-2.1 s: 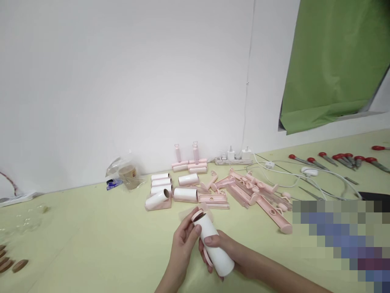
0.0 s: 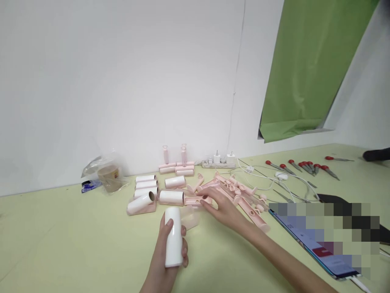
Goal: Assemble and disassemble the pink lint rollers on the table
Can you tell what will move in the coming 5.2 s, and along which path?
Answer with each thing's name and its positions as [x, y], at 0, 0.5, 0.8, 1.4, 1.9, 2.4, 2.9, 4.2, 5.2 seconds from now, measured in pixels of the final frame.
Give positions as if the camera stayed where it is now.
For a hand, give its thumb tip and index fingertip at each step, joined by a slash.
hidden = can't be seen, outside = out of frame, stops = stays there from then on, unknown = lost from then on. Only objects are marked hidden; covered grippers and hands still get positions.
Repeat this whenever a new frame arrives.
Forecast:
white lint roll: [174, 237] [172, 236] [174, 234] [172, 223] [193, 233] [181, 243] [189, 268] [189, 252] [195, 258]
pink roller frame: [196, 200] [195, 200] [193, 199] [201, 185] [200, 220] [195, 246] [202, 278] [183, 239] [193, 243]
translucent roller cover: [190, 221] [190, 221] [190, 221] [190, 221] [190, 221] [190, 221] [190, 221] [198, 261] [198, 261]
pink roll end cap: [174, 265] [171, 262] [173, 261] [179, 241] hidden hidden hidden hidden hidden
left hand: [176, 219]/[177, 217] [171, 218]/[175, 222] [171, 218]/[179, 218] [169, 208]/[165, 205] [189, 215]/[180, 210] [198, 247]/[181, 217] outside/[200, 261] [181, 270]/[179, 237] [179, 267]/[178, 233]
right hand: [202, 206]/[195, 198] [203, 209]/[202, 209] [201, 197]/[201, 199] [207, 190]/[203, 191] [200, 216]/[193, 210] [200, 226]/[195, 221] [212, 264]/[205, 265] [184, 238]/[178, 231] [212, 190]/[209, 193]

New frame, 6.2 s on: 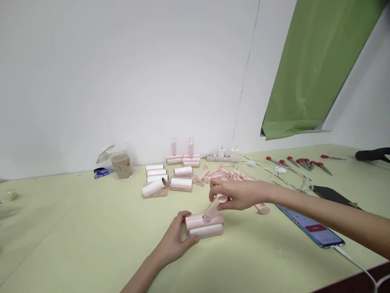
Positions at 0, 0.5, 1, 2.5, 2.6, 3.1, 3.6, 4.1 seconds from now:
white lint roll: [206, 230] [207, 230] [207, 231] [204, 232] [205, 231] [208, 239] [209, 231] [173, 162]
pink roller frame: [204, 221] [205, 220] [201, 224] [208, 221] [209, 220] [212, 228] [206, 220] [174, 156]
translucent roller cover: [208, 235] [207, 235] [210, 235] [210, 243] [211, 241] [216, 249] [218, 245] [173, 164]
clear roller handle: [213, 208] [209, 208] [203, 211] [203, 203] [204, 204] [205, 203] [206, 202] [172, 146]
pink loop handle cap: hidden hidden hidden [209, 190] [209, 189] [207, 193] [209, 180] [171, 135]
left hand: [194, 237]/[191, 216] [194, 237]/[191, 216] [198, 242]/[192, 223] [212, 206]/[215, 207] [212, 206]/[214, 204] [213, 206]/[211, 200] [193, 201]/[189, 189] [148, 199]/[141, 192]
right hand: [220, 207]/[213, 204] [215, 206]/[211, 205] [208, 215]/[212, 214] [202, 194]/[202, 195] [200, 193]/[197, 198] [197, 190]/[193, 204] [208, 182]/[209, 191] [168, 134]/[169, 132]

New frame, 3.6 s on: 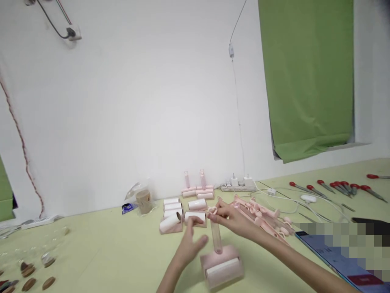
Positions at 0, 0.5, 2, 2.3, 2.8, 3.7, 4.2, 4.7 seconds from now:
white lint roll: [224, 271] [188, 195] [189, 198] stops
pink roller frame: [220, 258] [186, 187] [188, 194] stops
translucent roller cover: [225, 281] [187, 197] hidden hidden hidden hidden hidden hidden
clear roller handle: [216, 236] [184, 179] [186, 183] stops
pink loop handle cap: [213, 212] [183, 170] [185, 177] stops
white lint roll: [171, 221] [171, 221] [219, 231] [225, 219] [198, 229] [216, 258] stops
translucent roller cover: [175, 229] [175, 229] [201, 214] [199, 232] [197, 228] [191, 218] stops
pink roll end cap: hidden hidden [215, 236] [220, 226] [214, 240] [212, 228] stops
pink roll end cap: hidden hidden hidden [224, 232] [218, 245] [223, 229] [222, 230] [224, 226]
left hand: [203, 235]/[199, 223] [166, 235]/[160, 227] [197, 203]/[195, 207] [192, 235]/[184, 229] [189, 212]/[191, 211] [211, 231]/[209, 228] [214, 233]/[212, 229] [213, 233]/[211, 226]
right hand: [211, 214]/[216, 224] [181, 170]/[181, 168] [221, 222]/[212, 228] [227, 213]/[216, 215] [216, 223]/[209, 228] [218, 227]/[212, 219] [221, 226]/[211, 216] [223, 219]/[213, 209]

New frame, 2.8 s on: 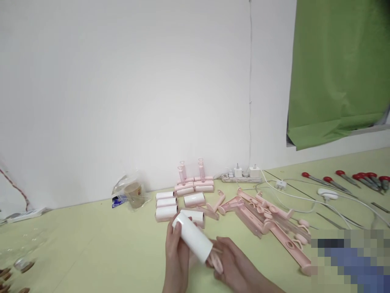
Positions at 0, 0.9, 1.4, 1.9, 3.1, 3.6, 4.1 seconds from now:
white lint roll: [193, 238] [215, 271] [217, 275] [214, 277] [210, 268] [209, 253] [217, 260]
translucent roller cover: [191, 245] [180, 253] stops
pink roll end cap: [214, 257] [212, 240] [212, 245] [213, 240] hidden hidden hidden
pink roll end cap: [218, 265] [226, 243] [226, 247] [228, 243] [227, 232] hidden hidden
left hand: [182, 222]/[186, 216] [210, 243]/[207, 233] [214, 247]/[211, 235] [213, 247]/[210, 233] [200, 238]/[209, 240] [205, 245]/[213, 249] unknown
right hand: [217, 235]/[207, 240] [219, 241]/[211, 227] [225, 243]/[211, 225] [227, 234]/[213, 217] [227, 230]/[218, 219] outside/[199, 274] outside

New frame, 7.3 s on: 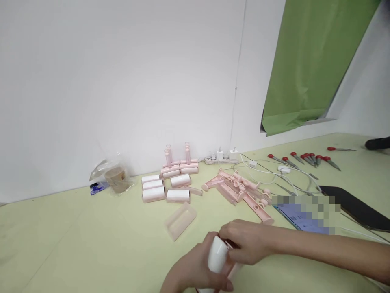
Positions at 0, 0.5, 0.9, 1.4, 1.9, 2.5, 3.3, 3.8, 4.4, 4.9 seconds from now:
white lint roll: [216, 256] [211, 245] [213, 230] [205, 237] [212, 242] [211, 241] [211, 242] [214, 249] stops
translucent roller cover: [181, 221] [181, 221] [181, 221] [213, 248] [213, 251] [211, 252] [215, 251] [225, 262] [214, 257] [211, 253]
pink roller frame: [228, 267] [220, 245] [222, 226] [199, 226] [209, 232] [209, 231] [206, 234] [212, 237] [217, 237] [217, 238]
clear roller handle: [196, 190] [196, 190] [196, 190] [196, 190] [196, 190] [208, 202] [208, 220] [212, 217] [214, 229] [212, 225]
pink loop handle cap: hidden hidden hidden hidden hidden hidden hidden [241, 181] [232, 185] [209, 205]
left hand: [229, 286]/[223, 241] [218, 266]/[214, 225] [198, 245]/[175, 205] [204, 251]/[198, 230] [201, 253]/[193, 224] [201, 251]/[194, 228] [203, 252]/[195, 234] [223, 219]/[219, 202] [219, 217]/[224, 219] [221, 220]/[222, 226]
right hand: [234, 247]/[232, 252] [230, 245]/[221, 237] [217, 219]/[212, 216] [202, 231]/[193, 223] [211, 191]/[206, 185] [211, 197]/[208, 192] [216, 218]/[204, 205] [247, 187]/[239, 185] [230, 189]/[227, 183] [205, 212]/[213, 212]

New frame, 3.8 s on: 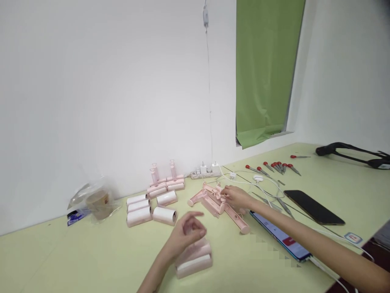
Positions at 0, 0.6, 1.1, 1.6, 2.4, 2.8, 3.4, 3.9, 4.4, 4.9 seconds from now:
white lint roll: [194, 265] [197, 266] [197, 266] [197, 267] [200, 266] [197, 268] [202, 271] [202, 272] [186, 188] [183, 191]
translucent roller cover: [195, 270] [195, 271] [195, 270] [196, 273] [199, 270] [197, 274] [201, 277] [202, 278] [187, 192] [184, 194]
pink roller frame: [193, 253] [200, 253] [201, 255] [200, 255] [202, 254] [201, 255] [206, 258] [204, 261] [186, 182] [182, 186]
clear roller handle: [191, 232] [195, 244] [193, 240] [192, 236] [192, 239] [192, 241] [193, 243] [194, 245] [184, 175] [180, 176]
pink loop handle cap: [221, 194] [209, 198] [189, 221] [189, 222] [189, 222] [188, 222] [193, 224] [193, 225] [182, 167] [179, 168]
left hand: [201, 232]/[199, 216] [200, 231]/[204, 233] [202, 234]/[202, 240] [205, 241]/[200, 236] [184, 221]/[197, 247] [177, 222]/[199, 241] [205, 242]/[203, 238] [198, 252]/[199, 226] [161, 229]/[157, 223] [159, 228]/[154, 224]
right hand: [226, 199]/[221, 198] [207, 203]/[206, 197] [186, 227]/[192, 226] [184, 228]/[188, 226] [182, 232]/[173, 248] [179, 220]/[174, 224] [185, 230]/[178, 237] [190, 235]/[185, 226] [179, 168]/[179, 166] [164, 217]/[164, 202]

